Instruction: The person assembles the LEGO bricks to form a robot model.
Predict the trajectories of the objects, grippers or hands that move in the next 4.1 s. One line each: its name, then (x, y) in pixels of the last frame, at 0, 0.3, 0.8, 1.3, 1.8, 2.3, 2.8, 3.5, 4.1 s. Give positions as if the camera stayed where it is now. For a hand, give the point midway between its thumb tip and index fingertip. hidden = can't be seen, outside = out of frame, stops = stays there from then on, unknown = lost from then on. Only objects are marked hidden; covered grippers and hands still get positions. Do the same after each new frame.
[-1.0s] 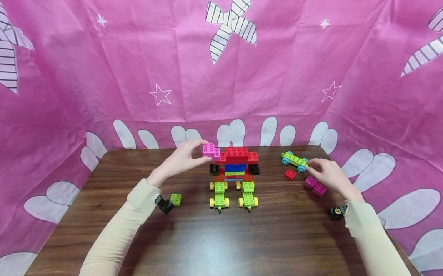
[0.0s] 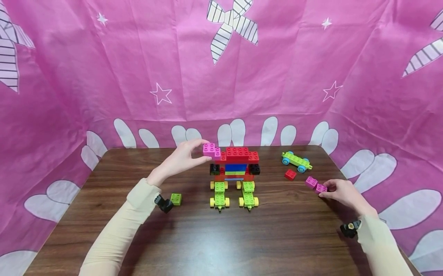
pink square brick: (321, 189) (324, 187) (312, 172) (290, 159) (272, 152) (263, 151) stops
right hand: (328, 193) (331, 191) (319, 175) (297, 161) (278, 154) (268, 154) (264, 154) stops

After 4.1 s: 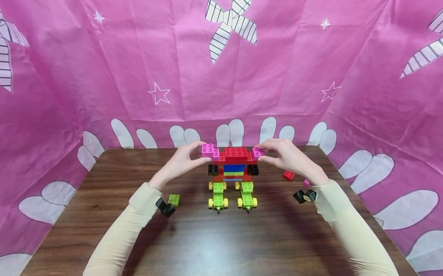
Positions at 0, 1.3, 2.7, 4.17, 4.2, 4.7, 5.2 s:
pink square brick: (307, 183) (307, 183) (307, 183) (307, 175) (306, 174) (293, 159) (283, 151)
right hand: (262, 155) (261, 155) (304, 165) (313, 176) (312, 175) (299, 160) (287, 153)

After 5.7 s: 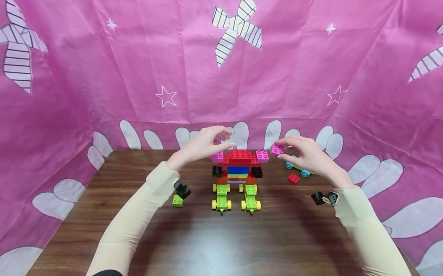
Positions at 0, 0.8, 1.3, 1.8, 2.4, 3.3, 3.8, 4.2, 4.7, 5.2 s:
pink square brick: (277, 150) (271, 151) (271, 151) (270, 151) stops
left hand: (238, 141) (262, 156) stops
right hand: (283, 152) (277, 153) (276, 154) (275, 153) (274, 152) stops

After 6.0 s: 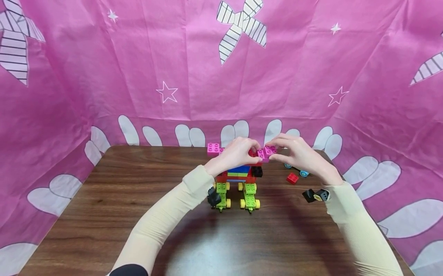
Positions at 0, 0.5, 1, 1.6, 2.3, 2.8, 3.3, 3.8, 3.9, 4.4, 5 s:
red square brick: (293, 178) (293, 178) (293, 178) (293, 178) (293, 178) (292, 183) (293, 183) (292, 179) (293, 177) (295, 169) (297, 151)
left hand: (267, 156) (266, 156) (255, 154) (231, 149) (221, 151) (219, 153) stops
right hand: (274, 153) (275, 153) (279, 153) (291, 166) (298, 182) (298, 184) (299, 186) (299, 182) (299, 180) (303, 171) (305, 154)

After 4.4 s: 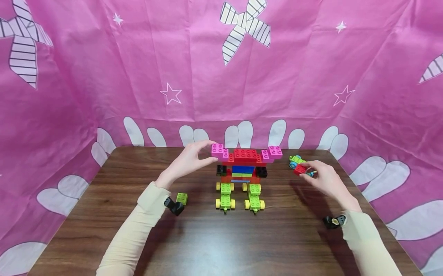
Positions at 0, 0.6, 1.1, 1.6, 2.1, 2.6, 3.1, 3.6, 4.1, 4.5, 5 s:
red square brick: (300, 169) (302, 152) (291, 141) (273, 142) (258, 144) (250, 147) (248, 148) stops
right hand: (308, 172) (310, 155) (300, 144) (280, 145) (264, 146) (255, 150) (252, 152) stops

